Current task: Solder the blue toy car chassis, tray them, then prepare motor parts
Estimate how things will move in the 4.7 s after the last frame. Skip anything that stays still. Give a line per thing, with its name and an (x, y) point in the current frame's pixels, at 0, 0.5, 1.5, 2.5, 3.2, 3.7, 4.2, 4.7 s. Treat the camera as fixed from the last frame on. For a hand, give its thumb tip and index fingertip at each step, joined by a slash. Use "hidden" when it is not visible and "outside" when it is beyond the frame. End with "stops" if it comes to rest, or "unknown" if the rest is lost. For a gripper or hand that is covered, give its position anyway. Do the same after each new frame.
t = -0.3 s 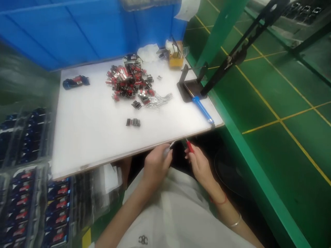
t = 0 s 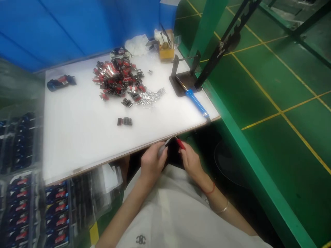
red utility knife: (180, 143) (179, 144) (179, 144) (179, 145) (184, 146) (188, 142) stops
left hand: (165, 148)/(165, 144) (166, 148)/(165, 143) (165, 149)/(165, 145) (165, 149)/(166, 145) (165, 152)/(167, 148) (167, 154)/(169, 153) (166, 154)/(168, 152) (166, 152)/(163, 145)
right hand: (182, 151)/(176, 141) (180, 150)/(175, 142) (179, 149)/(176, 142) (178, 149)/(176, 144) (176, 149)/(176, 149) (175, 149)/(176, 148) (176, 146)/(176, 145) (176, 149)/(176, 147)

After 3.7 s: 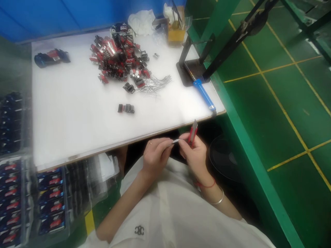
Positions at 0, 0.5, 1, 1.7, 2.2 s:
red utility knife: (193, 134) (193, 131) (191, 133) (213, 137) (221, 139)
white glue bottle: (168, 145) (167, 144) (164, 141) (196, 135) (203, 137)
left hand: (170, 145)/(173, 143) (169, 145)/(171, 142) (169, 143)/(166, 135) (206, 139)/(197, 127) (214, 142)/(203, 129)
right hand: (179, 140)/(180, 140) (181, 137)/(180, 136) (179, 140)/(179, 139) (196, 143)/(198, 146) (205, 145)/(204, 148)

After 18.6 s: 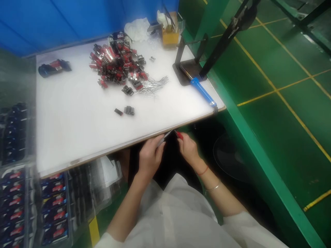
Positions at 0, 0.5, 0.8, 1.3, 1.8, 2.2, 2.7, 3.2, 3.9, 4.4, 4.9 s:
red utility knife: (179, 136) (178, 135) (187, 140) (188, 140) (181, 120) (174, 100) (180, 109) stops
white glue bottle: (161, 141) (161, 143) (164, 148) (162, 154) (150, 155) (146, 149) (160, 137) (176, 141) (203, 152) (196, 151) (194, 150)
small black and silver motor part: (129, 111) (129, 111) (129, 111) (129, 111) (129, 111) (129, 111) (129, 111) (129, 113) (162, 133) stops
left hand: (163, 144)/(164, 136) (163, 145)/(165, 138) (166, 150)/(168, 143) (163, 156)/(166, 149) (152, 156)/(153, 147) (148, 149)/(152, 142) (160, 138)/(165, 132) (125, 118)/(127, 107) (166, 138)/(164, 128) stops
right hand: (179, 139)/(176, 136) (177, 139)/(175, 134) (185, 145)/(181, 140) (186, 148)/(182, 140) (179, 130)/(177, 119) (172, 105)/(175, 104) (161, 147)/(159, 133) (177, 141)/(172, 136) (194, 150)/(195, 145) (190, 149)/(190, 142) (188, 147)/(188, 142)

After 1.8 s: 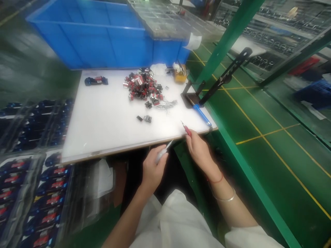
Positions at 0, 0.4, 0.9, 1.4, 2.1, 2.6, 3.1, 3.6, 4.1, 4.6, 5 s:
red utility knife: (187, 130) (182, 116) (188, 122) stops
white glue bottle: (162, 153) (161, 147) (174, 137) (184, 145) (205, 152) (200, 150) (199, 149) (200, 149) (200, 149) (200, 149) (202, 147)
small black and silver motor part: (148, 119) (148, 119) (148, 119) (147, 120) (173, 137) (173, 137) (174, 138) (175, 138) stops
left hand: (165, 154)/(165, 147) (164, 146)/(165, 142) (175, 137)/(177, 135) (144, 123)/(146, 115) (176, 142)/(175, 134) (175, 142)/(174, 134) (176, 142)/(175, 136) stops
right hand: (186, 136)/(184, 129) (181, 119)/(182, 119) (176, 144)/(172, 136) (185, 143)/(180, 141) (199, 150)/(199, 147) (196, 148)/(196, 145) (194, 147)/(194, 144) (199, 146)/(197, 144) (197, 146)/(196, 143) (197, 146)/(197, 144) (203, 140)/(202, 141)

